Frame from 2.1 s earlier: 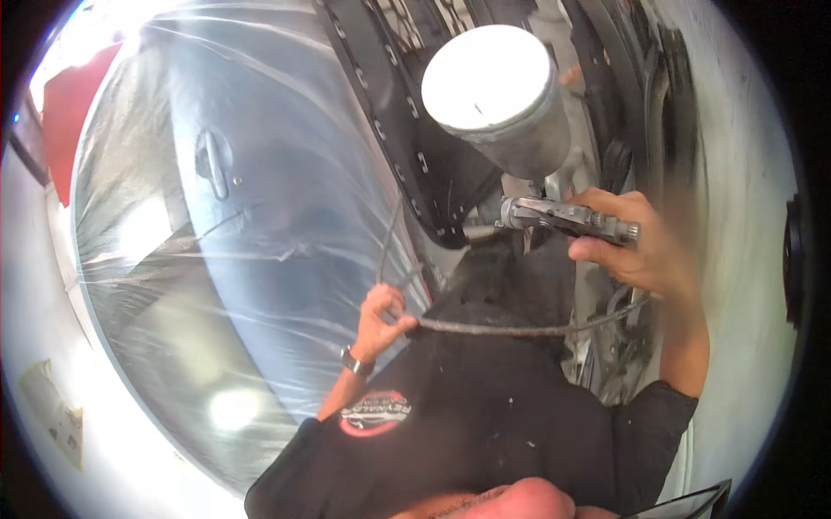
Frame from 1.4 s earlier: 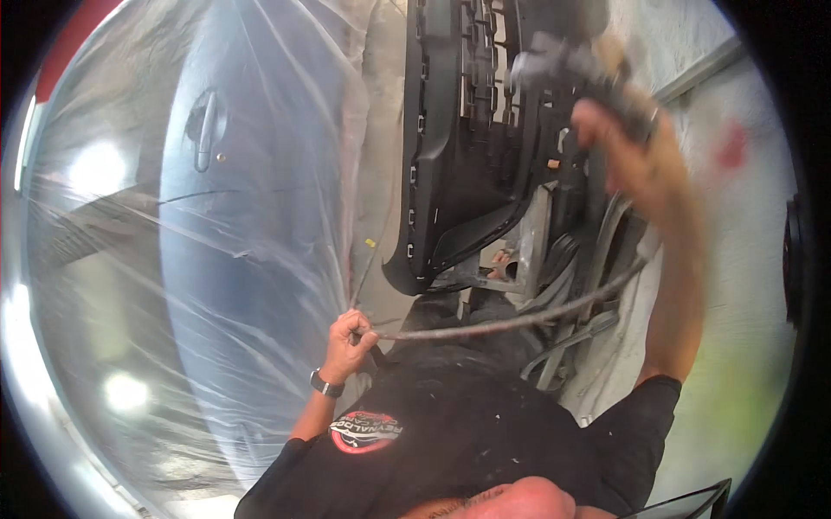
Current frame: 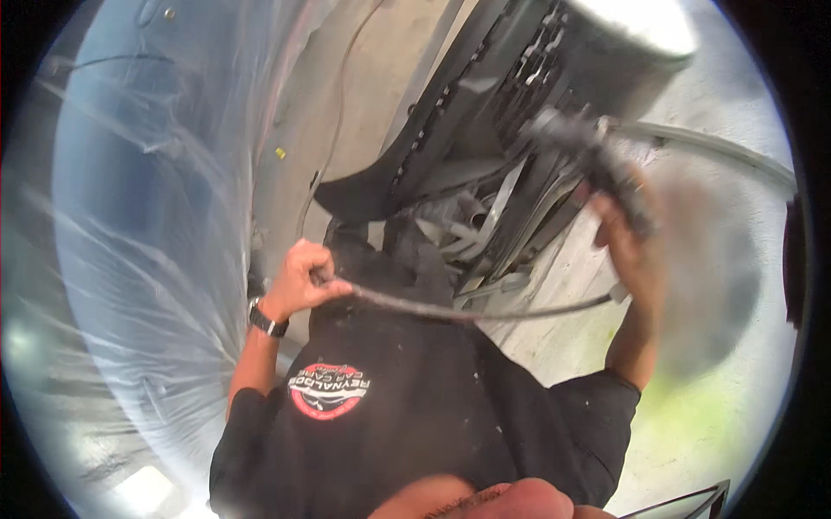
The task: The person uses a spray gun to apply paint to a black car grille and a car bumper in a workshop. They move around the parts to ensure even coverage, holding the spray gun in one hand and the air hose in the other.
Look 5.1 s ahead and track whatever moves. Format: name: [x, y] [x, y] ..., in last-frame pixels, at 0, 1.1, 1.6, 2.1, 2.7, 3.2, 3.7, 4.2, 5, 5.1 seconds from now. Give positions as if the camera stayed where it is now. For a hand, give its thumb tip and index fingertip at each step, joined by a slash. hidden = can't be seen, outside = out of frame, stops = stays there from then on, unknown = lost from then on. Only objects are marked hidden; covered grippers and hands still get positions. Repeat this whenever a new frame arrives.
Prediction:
metal spray gun with paint cup: [591, 123] [546, 277] [380, 219] [397, 268] [421, 272] [464, 274] [459, 274] [450, 267] [438, 261] [439, 262]
air hose: [448, 313] [399, 290] [333, 293] [329, 293] [331, 308] [338, 304] [333, 318] stops
left hand: [353, 292]/[321, 279] [364, 212]/[338, 191] [310, 274]/[290, 273] [307, 276]/[290, 274] [303, 277]/[284, 277] [305, 272]/[283, 271] [308, 309]/[296, 301] [312, 316]/[301, 312] stops
right hand: [585, 204]/[598, 177] [511, 298]/[524, 290] [384, 259]/[393, 242] [396, 297]/[405, 284] [407, 294]/[414, 283] [454, 277]/[441, 278] [450, 285]/[437, 282] [444, 276]/[431, 271] [431, 265]/[421, 263] [430, 268]/[420, 266]

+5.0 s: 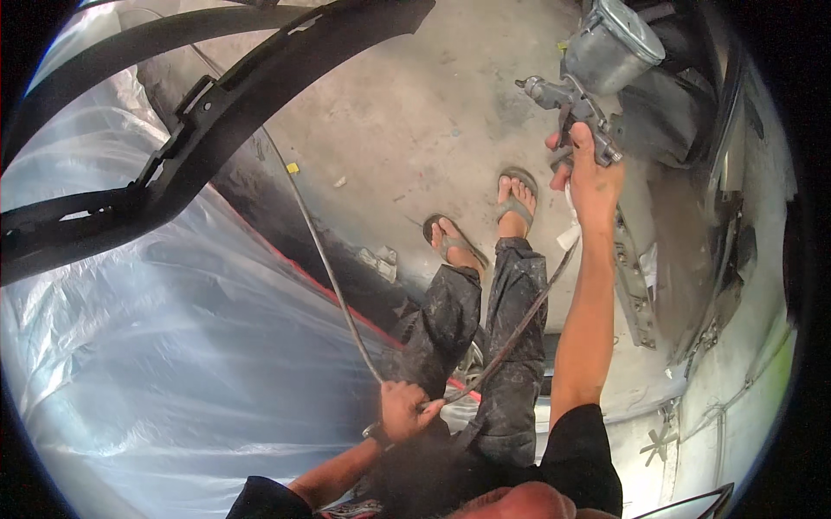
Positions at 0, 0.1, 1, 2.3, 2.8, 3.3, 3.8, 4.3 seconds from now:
metal spray gun with paint cup: [584, 91] [588, 93] [595, 79] [589, 51] [536, 87] [527, 117] [547, 121] [558, 110]
air hose: [493, 363] [494, 364] [506, 365] [515, 360] [490, 351] [459, 333] [472, 335] [479, 340]
left hand: [443, 404]/[423, 406] [443, 404]/[422, 407] [451, 403]/[429, 405] [452, 405]/[433, 409] [447, 398]/[430, 405] [438, 385]/[422, 393] stops
right hand: [579, 118]/[563, 134] [584, 130]/[565, 145] [594, 124]/[572, 137] [589, 78]/[576, 87] [516, 124]/[515, 123] [512, 144]/[498, 138] [550, 162]/[521, 147] [555, 151]/[530, 151]

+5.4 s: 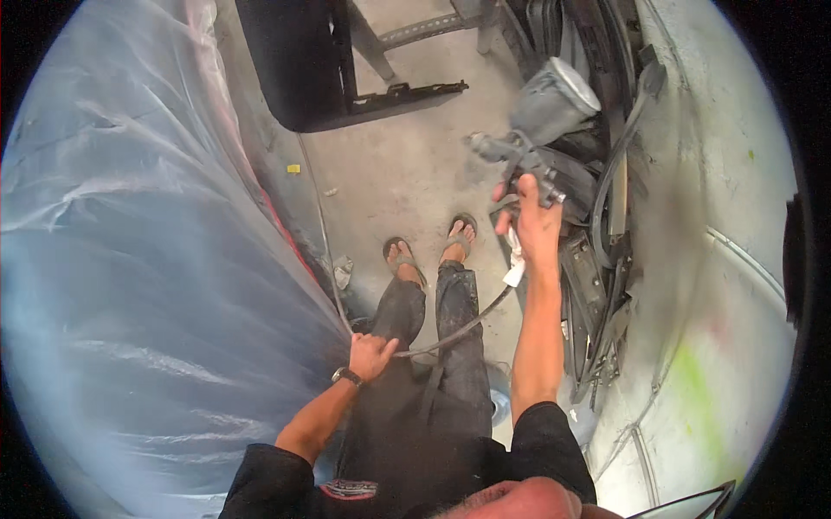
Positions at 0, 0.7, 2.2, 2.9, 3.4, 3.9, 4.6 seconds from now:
metal spray gun with paint cup: [532, 136] [548, 124] hidden hidden hidden hidden hidden
air hose: [448, 340] [459, 347] [617, 74] outside [653, 167] [594, 170] outside
left hand: [396, 344]/[383, 353] [394, 372]/[367, 364] [59, 200]/[103, 270] unknown
right hand: [529, 166]/[513, 168] [536, 142]/[529, 155] unknown

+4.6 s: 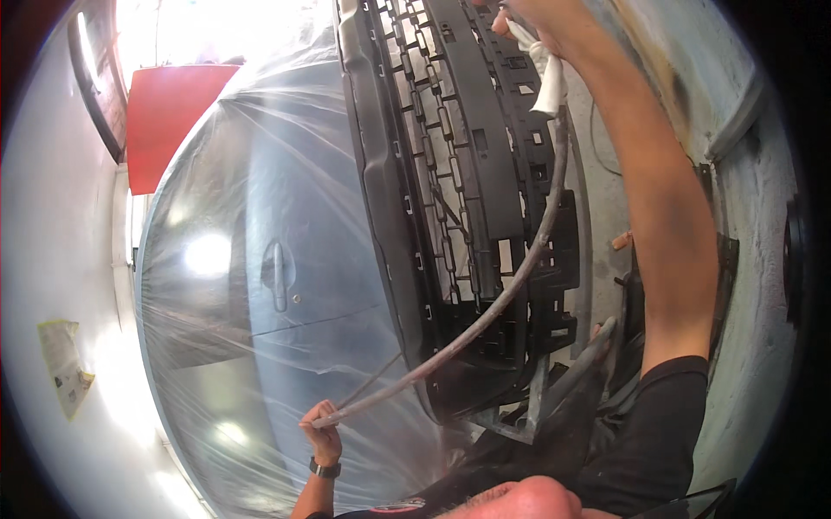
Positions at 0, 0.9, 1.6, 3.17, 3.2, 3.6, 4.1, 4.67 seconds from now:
metal spray gun with paint cup: [496, 5] [430, 22] [426, 1] [587, 81] [571, 81] [529, 69] [548, 148] [504, 331]
air hose: [467, 337] [508, 399] [508, 392] [486, 422] [487, 423] [507, 432] [534, 442] [457, 488]
left hand: [297, 425]/[325, 426] [315, 432]/[339, 435] [311, 445]/[341, 447] [308, 435]/[338, 438] [309, 437]/[340, 440] unknown
right hand: outside [413, 51]/[461, 74] [397, 1]/[443, 20] [582, 54]/[557, 66] [577, 58]/[554, 72] [531, 52]/[533, 80] [573, 189]/[578, 185] [500, 403]/[535, 350]

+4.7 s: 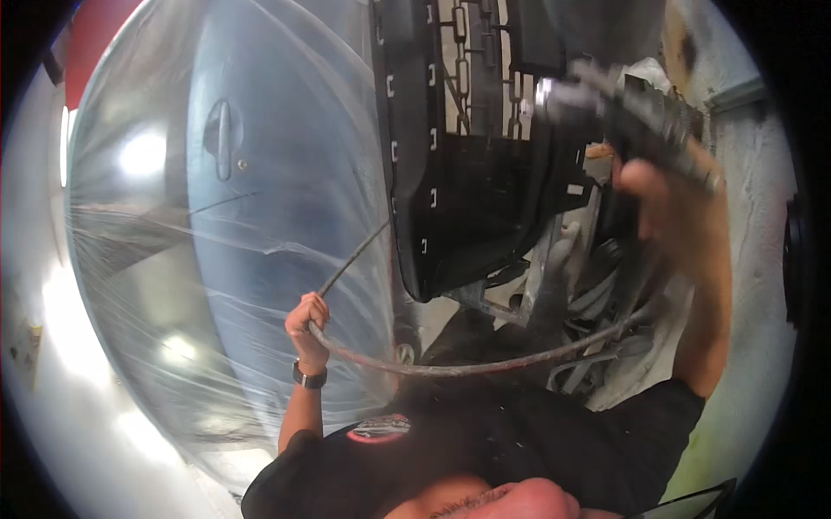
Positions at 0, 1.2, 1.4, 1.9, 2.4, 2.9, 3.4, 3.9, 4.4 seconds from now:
metal spray gun with paint cup: [604, 97] [378, 426] [366, 473] [194, 433] hidden hidden hidden hidden hidden
air hose: [467, 370] [330, 372] [335, 352] [315, 259] [279, 184] [294, 92] [291, 13] outside outside
left hand: [291, 335]/[315, 328] [249, 296]/[268, 287] [252, 254]/[271, 253] [294, 94]/[312, 118] [258, 31]/[274, 55] outside/[268, 8] outside outside unknown
right hand: [616, 176]/[618, 142] [359, 442]/[392, 425] [337, 482]/[388, 463] [180, 441]/[258, 410] unknown

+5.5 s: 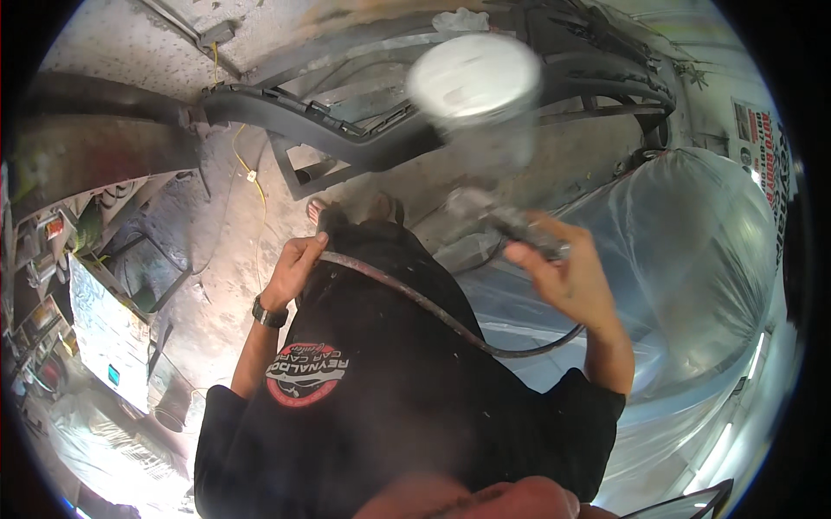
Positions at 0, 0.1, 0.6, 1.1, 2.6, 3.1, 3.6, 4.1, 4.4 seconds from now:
metal spray gun with paint cup: [491, 182] [591, 159] [613, 212] [689, 185] [447, 288] [363, 284] [175, 160] [351, 328] [224, 130]
air hose: [435, 309] [441, 313] [444, 294] [468, 278] [262, 294] [236, 275] [177, 239] [207, 241] [197, 233]
left hand: [323, 234]/[310, 265] [322, 234]/[309, 265] [338, 229]/[324, 260] [342, 243]/[329, 276] [191, 256]/[193, 281] [170, 232]/[173, 255] [139, 218]/[138, 236] [153, 194]/[148, 218] [148, 187]/[150, 205]
right hand: [519, 248]/[531, 218] [584, 230]/[588, 215] [590, 259]/[592, 243] [667, 198]/[657, 195] [416, 300]/[418, 292] [312, 285]/[333, 282] [177, 206]/[189, 191] [317, 299]/[324, 296] [193, 171]/[219, 170]

